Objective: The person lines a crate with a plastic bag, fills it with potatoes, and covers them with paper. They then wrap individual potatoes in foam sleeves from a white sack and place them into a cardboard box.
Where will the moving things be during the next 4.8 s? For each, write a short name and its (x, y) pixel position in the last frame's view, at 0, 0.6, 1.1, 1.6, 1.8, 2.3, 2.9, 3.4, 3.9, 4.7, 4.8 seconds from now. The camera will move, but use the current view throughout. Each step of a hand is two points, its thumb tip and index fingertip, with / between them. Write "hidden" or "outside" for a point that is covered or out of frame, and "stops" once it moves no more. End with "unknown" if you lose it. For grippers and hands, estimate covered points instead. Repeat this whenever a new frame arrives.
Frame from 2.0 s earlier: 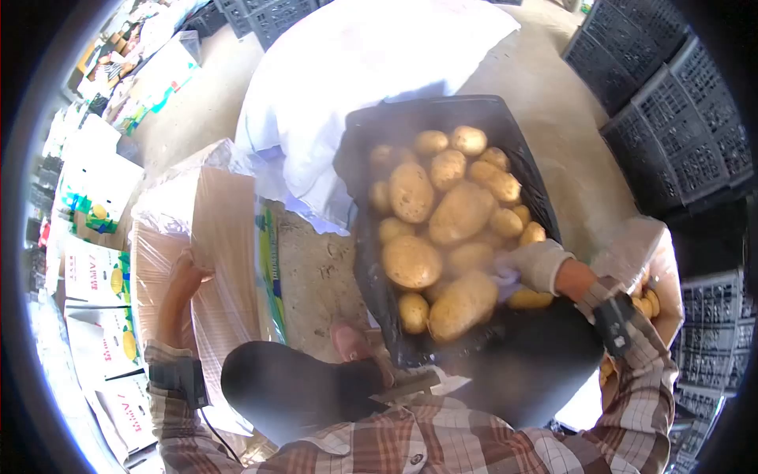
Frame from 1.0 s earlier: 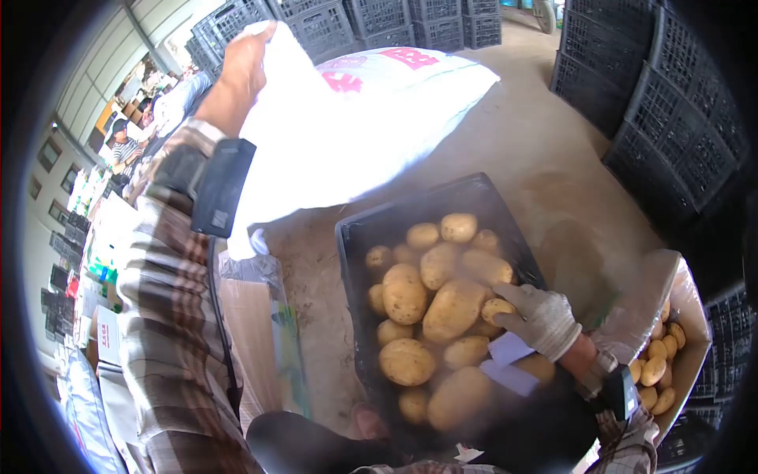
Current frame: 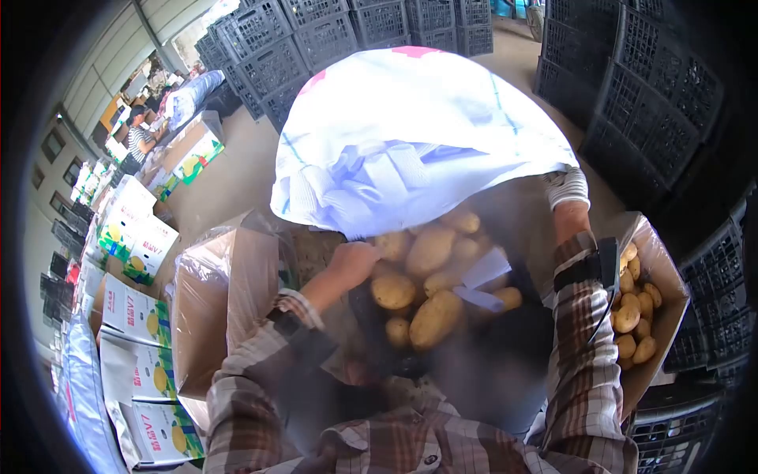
white woven sack of foam sleeves: (415, 136) (401, 170) stops
large round potato: (392, 290) (392, 290) (392, 290) (392, 290) (397, 293) (397, 289) (399, 284) (358, 325) (309, 348) (228, 337) hidden
lavender foam sleeve: hidden (345, 180) (337, 222) (354, 289) (389, 281) (398, 267) (383, 264) (335, 301) (302, 314) (227, 337) hidden
lavender foam sleeve: (478, 299) (478, 299) (478, 299) (478, 299) (478, 299) (478, 299) (478, 299) (478, 299) (478, 299) (419, 268) (406, 265)
left hand: (385, 262)/(382, 245) (367, 201)/(362, 196) (321, 222)/(312, 224) (349, 298)/(345, 288) (387, 304)/(380, 287) (399, 309)/(398, 288) (404, 284)/(390, 267) (345, 328)/(345, 295) (287, 341)/(298, 322) (399, 278)/(396, 264) (408, 265)/(411, 259)
right hand: (567, 156)/(557, 150) (462, 262)/(466, 251) (618, 287)/(621, 275) (447, 285)/(439, 272) (450, 286)/(444, 271) (471, 271)/(464, 256) (600, 265)/(598, 261) (394, 296)/(387, 297) (331, 349)/(325, 337) (423, 271)/(425, 262) (420, 266)/(426, 260)

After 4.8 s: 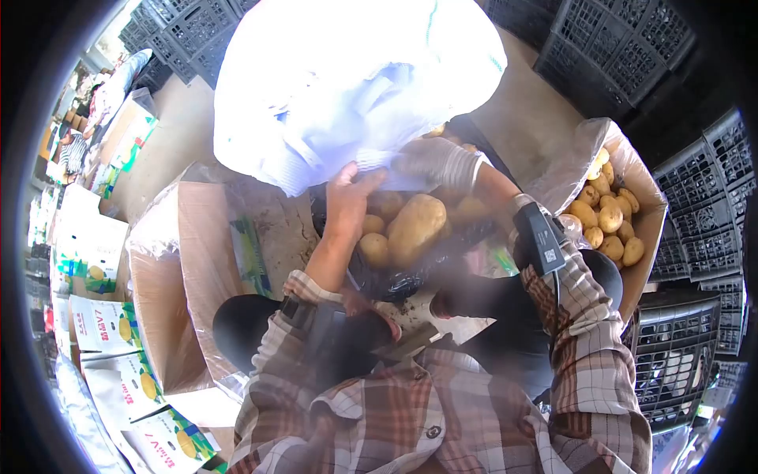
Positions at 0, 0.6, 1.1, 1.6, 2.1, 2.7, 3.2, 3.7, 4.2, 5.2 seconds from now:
long smooth potato: (417, 230) (417, 234) (381, 230) (308, 234) (315, 263) stops
medium oval potato: hidden hidden hidden hidden hidden hidden hidden (365, 243) (246, 267) hidden
lavender foam sleeve: (377, 166) (354, 184) (420, 223) (291, 222) (319, 262) stops
lavender foam sleeve: (493, 176) (493, 176) (493, 176) (493, 176) (473, 181) (448, 188) (395, 206) (395, 221) (254, 262) hidden
left hand: (379, 166)/(380, 162) (345, 170)/(343, 165) (345, 227)/(392, 223) (294, 250)/(274, 223) (303, 246)/(306, 243) (436, 183)/(428, 168) (374, 197)/(373, 190) (331, 244)/(362, 228) (245, 280)/(226, 260) (335, 150)/(322, 146)
right hand: (394, 164)/(397, 162) (414, 230)/(419, 210) (400, 256)/(388, 233) (306, 272)/(302, 253) (471, 171)/(470, 161) (453, 170)/(457, 168) (459, 175)/(460, 167) (403, 245)/(400, 230) (288, 325)/(295, 309) (383, 153)/(387, 142)

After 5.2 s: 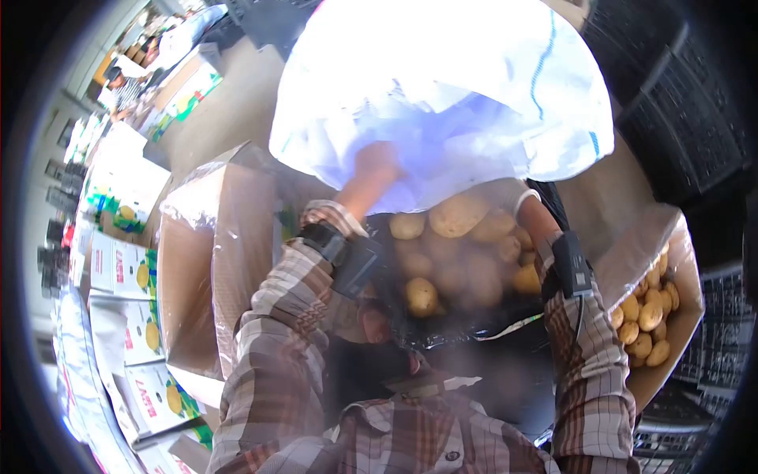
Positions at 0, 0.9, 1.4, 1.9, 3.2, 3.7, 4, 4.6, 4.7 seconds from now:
very large oval potato: (459, 212) (415, 332) (323, 359) (180, 299) hidden hidden hidden hidden hidden
lavender foam sleeve: hidden (378, 315) (350, 314) (178, 301) hidden hidden hidden hidden hidden
foam-sleeved potato: hidden hidden hidden hidden hidden (235, 208) (204, 323) hidden hidden
left hand: (404, 176)/(390, 165) (362, 337)/(408, 307) (276, 358)/(311, 331) (188, 323)/(165, 308) (347, 179)/(340, 170) (245, 235)/(244, 206) (213, 299)/(211, 281) (233, 258)/(232, 256) (239, 268)/(237, 258)
right hand: (455, 196)/(461, 181) (458, 302)/(447, 277) (363, 306)/(353, 303) (424, 259)/(431, 245) (525, 236)/(531, 224) (496, 201)/(501, 184) (544, 215)/(555, 195) (593, 260)/(595, 244) (514, 263)/(512, 244)

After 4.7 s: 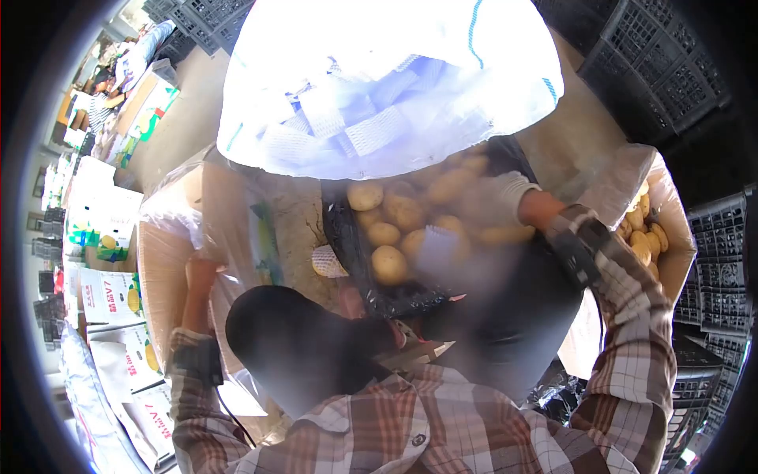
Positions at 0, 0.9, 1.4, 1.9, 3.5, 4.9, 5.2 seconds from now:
plastic-lined cardboard box: (195, 261) (219, 240) (219, 240) (219, 240) (227, 256) (239, 236) (239, 236)
lavender foam sleeve: (378, 130) (378, 130) (379, 103) (318, 105) hidden hidden hidden
left hand: (218, 270)/(214, 260) (333, 136)/(319, 127) (362, 107)/(356, 111) (338, 139)/(328, 134) (250, 356)/(230, 327) (373, 247)/(364, 227) (413, 239)/(407, 233)
right hand: (481, 217)/(476, 199) (631, 227)/(634, 216) (452, 192)/(442, 184) (450, 164)/(431, 158) (421, 187)/(414, 178) (652, 239)/(652, 211) (514, 208)/(497, 171)

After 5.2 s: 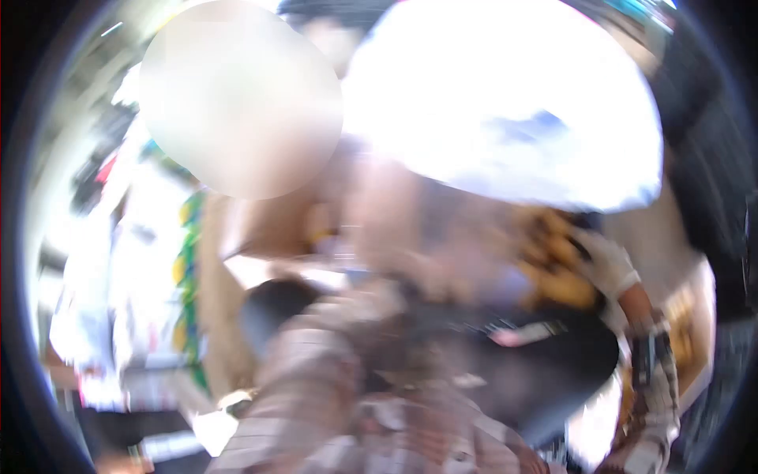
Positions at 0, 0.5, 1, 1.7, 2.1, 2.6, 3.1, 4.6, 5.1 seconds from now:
lavender foam sleeve: hidden hidden hidden hidden hidden hidden (432, 104) (453, 238) (519, 258)
left hand: (483, 269)/(479, 262) (487, 265)/(480, 248) (462, 298)/(458, 286) (493, 404)/(514, 379) (300, 469)/(326, 449) (357, 403)/(370, 392) (444, 126)/(440, 113) (444, 236)/(447, 226) (504, 275)/(524, 260)
right hand: (582, 271)/(578, 235) (546, 242)/(545, 225) (544, 233)/(545, 219) (689, 357)/(689, 313) (572, 250)/(569, 232) (551, 225)/(554, 218) (683, 313)/(692, 286) (530, 261)/(524, 250) (542, 265)/(541, 251)

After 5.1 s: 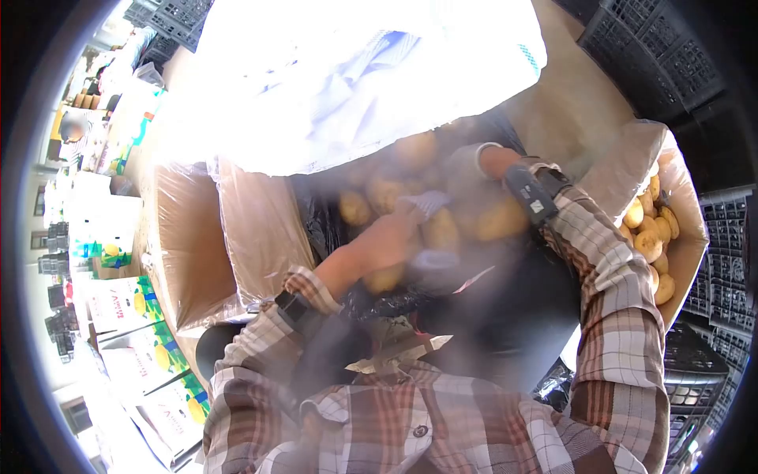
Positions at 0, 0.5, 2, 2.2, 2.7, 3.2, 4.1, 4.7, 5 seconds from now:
oblong potato: (441, 232) (437, 221) (286, 272) (232, 274) (223, 283) (223, 283) (223, 283) hidden hidden
large speckled potato: hidden hidden hidden hidden hidden (365, 216) (177, 257) hidden hidden
lavender foam sleeve: (436, 262) (436, 262) hidden hidden hidden (322, 204) (176, 259) hidden hidden
lavender foam sleeve: (426, 204) (408, 199) (270, 232) (238, 269) (224, 276) (224, 276) (224, 276) hidden hidden
left hand: (416, 230)/(432, 204) (405, 229)/(407, 218) (264, 302)/(255, 258) (224, 288)/(194, 260) (418, 262)/(423, 242) (337, 217)/(347, 186) (181, 258)/(166, 243) (357, 122)/(366, 107) (355, 134)/(355, 121)
right hand: (460, 199)/(456, 181) (648, 244)/(638, 203) (308, 253)/(313, 243) (295, 347)/(292, 328) (434, 211)/(436, 194) (375, 142)/(387, 153) (368, 272)/(374, 249) (449, 185)/(454, 169) (442, 156)/(455, 140)

